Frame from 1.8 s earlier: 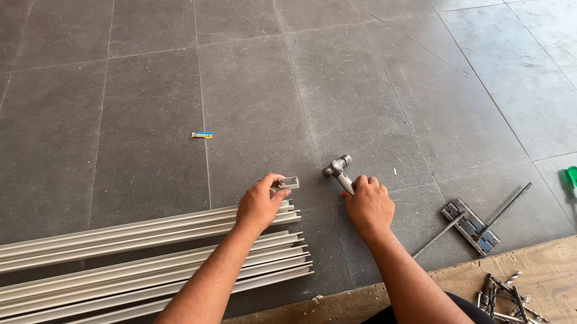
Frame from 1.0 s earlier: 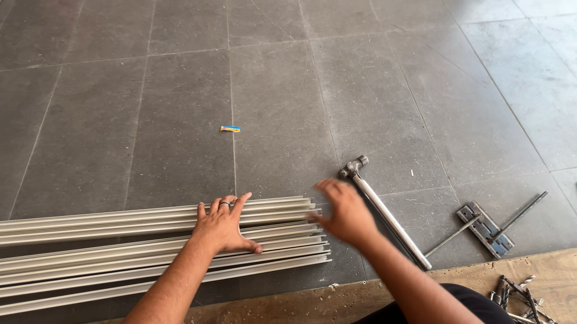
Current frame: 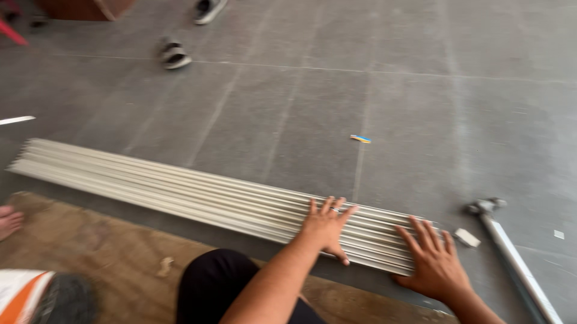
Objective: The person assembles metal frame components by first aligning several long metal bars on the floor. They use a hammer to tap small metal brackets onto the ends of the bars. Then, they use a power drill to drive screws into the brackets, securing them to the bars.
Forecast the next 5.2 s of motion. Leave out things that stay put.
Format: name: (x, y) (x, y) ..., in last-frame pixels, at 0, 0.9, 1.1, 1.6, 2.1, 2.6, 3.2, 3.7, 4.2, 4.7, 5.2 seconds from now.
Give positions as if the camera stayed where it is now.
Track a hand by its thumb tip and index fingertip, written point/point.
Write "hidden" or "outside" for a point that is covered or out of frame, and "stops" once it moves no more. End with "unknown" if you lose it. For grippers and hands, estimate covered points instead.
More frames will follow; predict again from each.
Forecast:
pair of long metal bars: (203, 212) (278, 216) (284, 218) (243, 243) (260, 239) (338, 126) (526, 253) (428, 292) (396, 271) (317, 246) (297, 252)
bundle of long metal bars: (206, 198) (263, 205) (232, 210) stops
bundle of long metal bars: (209, 183) (261, 187) (233, 190) stops
left hand: (344, 266)/(354, 204) (329, 249)/(351, 196) (334, 245)/(346, 191) (261, 209)/(246, 224) (267, 191)/(271, 193) (315, 121)/(289, 106) (374, 189)/(374, 152) (307, 238)/(319, 213) (300, 231)/(318, 212) (294, 229)/(302, 214) (296, 234)/(303, 217)
right hand: (392, 281)/(400, 227) (393, 259)/(396, 215) (400, 248)/(401, 226) (398, 250)/(402, 234) (410, 246)/(418, 226) (385, 243)/(395, 216) outside outside (536, 235)/(503, 227) (497, 239)/(478, 236) (419, 238)/(409, 241)

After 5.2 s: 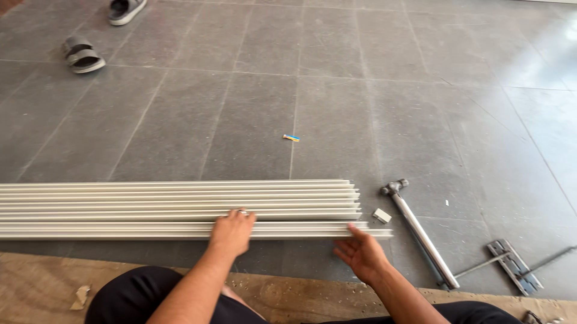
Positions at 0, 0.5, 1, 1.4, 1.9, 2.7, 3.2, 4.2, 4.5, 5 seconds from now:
pair of long metal bars: (194, 231) (204, 223) (132, 222) stops
bundle of long metal bars: (180, 210) (202, 204) (191, 204) (181, 204) (243, 192) (270, 22) (389, 61) (275, 207) (249, 205) (198, 213)
left hand: (240, 236)/(247, 219) (246, 234)/(240, 222) (221, 196)/(219, 213) (196, 195)/(207, 200) (251, 186)/(260, 188) (304, 21)/(279, 17) (359, 128)/(358, 87) (261, 227)/(280, 190) (232, 218)/(246, 189) (252, 228)/(249, 196)
right hand: (351, 224)/(345, 229) (348, 212)/(351, 198) (343, 214)/(348, 195) (351, 214)/(357, 192) (354, 205)/(355, 175) (321, 185)/(350, 149) outside (387, 190)/(384, 190) (426, 189)/(404, 187) (375, 199)/(372, 197)

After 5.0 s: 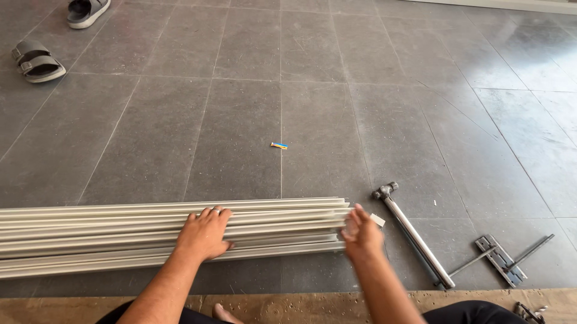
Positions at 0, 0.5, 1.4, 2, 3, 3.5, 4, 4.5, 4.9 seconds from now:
bundle of long metal bars: (171, 234) (166, 242) (66, 249) stops
bundle of long metal bars: (171, 212) (166, 212) (152, 182) (189, 24) (265, 211) (204, 207) (161, 220) (130, 218) (159, 216)
left hand: (233, 247)/(228, 212) (237, 243)/(227, 220) (172, 166)/(178, 168) (234, 53)/(221, 30) (205, 220)/(216, 195) (237, 226)/(250, 193) (265, 232)/(256, 199) (226, 228)/(213, 204) (233, 220)/(220, 203)
right hand: (356, 208)/(353, 206) (329, 212)/(325, 187) (322, 201)/(321, 168) (296, 147)/(314, 121) (394, 190)/(378, 197) (317, 193)/(311, 202) (346, 202)/(340, 210) (379, 218)/(378, 214) (352, 226)/(353, 217)

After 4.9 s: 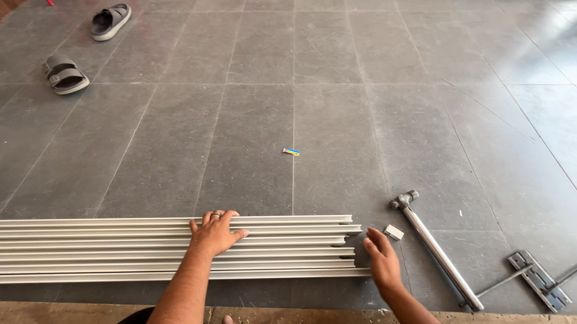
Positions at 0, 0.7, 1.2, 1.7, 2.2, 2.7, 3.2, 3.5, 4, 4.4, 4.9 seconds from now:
small metal bracket: (393, 232) (393, 232) (393, 232) (393, 232) (394, 233) (361, 258) (362, 259) (319, 244) (318, 265) (332, 278) (332, 281)
pair of long metal bars: (176, 274) (176, 274) (176, 274) (176, 274) (176, 274) (176, 274) (176, 274) (176, 274) (176, 274) (178, 288) (195, 294)
bundle of long metal bars: (176, 253) (181, 256) (187, 261) stops
bundle of long metal bars: (176, 229) (181, 232) (182, 234) (187, 233) stops
left hand: (247, 232)/(235, 214) (262, 230)/(246, 217) (247, 224)/(237, 220) (294, 291)/(292, 224) (292, 282)/(288, 215) (306, 273)/(298, 235) (356, 267)/(350, 254) (323, 255)/(312, 245) (323, 276)/(319, 260) (331, 285)/(328, 268) (332, 294)/(328, 277)
right hand: (370, 238)/(371, 228) (349, 238)/(345, 226) (358, 224)/(352, 214) (352, 224)/(344, 213) (388, 237)/(386, 216) (359, 265)/(356, 248) (379, 270)/(375, 255) (366, 283)/(364, 271) (352, 277)/(358, 270) (349, 287)/(352, 279) (390, 257)/(392, 251)

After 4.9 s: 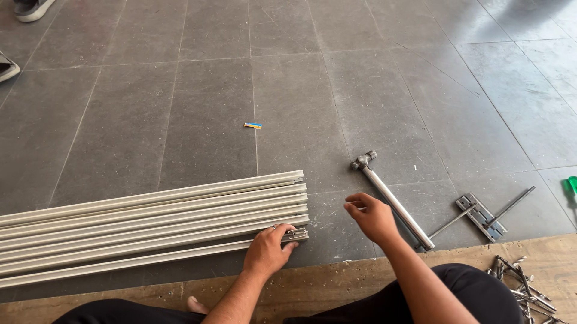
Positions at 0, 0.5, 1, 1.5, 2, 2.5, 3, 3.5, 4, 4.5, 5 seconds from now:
ball-peen hammer with steel handle: (393, 199) (393, 199) (393, 199) (384, 189) (356, 199) (354, 225) (358, 236) (355, 205) stops
small metal bracket: (297, 235) (298, 237) (298, 236) (298, 233) (298, 235) (297, 235) (293, 239) (291, 216) (298, 215) stops
left hand: (296, 245)/(292, 231) (298, 247)/(295, 235) (298, 247)/(296, 235) (298, 245)/(296, 233) (297, 245)/(295, 232) (298, 246)/(295, 234) (299, 246)/(295, 232) (293, 226)/(286, 213) (295, 228)/(292, 214) stops
right hand: (346, 207)/(348, 202) (339, 206)/(340, 201) (340, 206)/(342, 201) (376, 190)/(386, 184) (350, 208)/(358, 210) (343, 230)/(359, 232) (351, 239)/(357, 237) (349, 212)/(354, 215) stops

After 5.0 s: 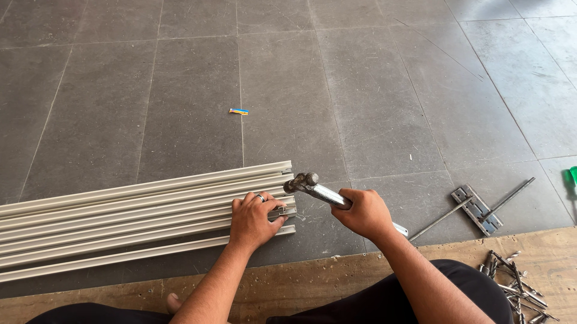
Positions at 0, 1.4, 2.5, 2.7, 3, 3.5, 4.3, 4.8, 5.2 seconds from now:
ball-peen hammer with steel handle: (343, 202) (353, 195) (353, 197) (352, 197) (352, 196) (352, 199) (352, 199) (346, 199) (350, 206)
small metal bracket: (285, 212) (282, 202) stops
left hand: (284, 222)/(281, 208) (279, 207)/(272, 195) stops
right hand: (336, 206)/(346, 212) (347, 199)/(353, 203) (346, 201)/(350, 202) (345, 201)/(350, 203) (345, 201)/(349, 202) (346, 202)/(349, 203) (345, 203)/(349, 202) (339, 202)/(346, 204) (339, 207)/(344, 209)

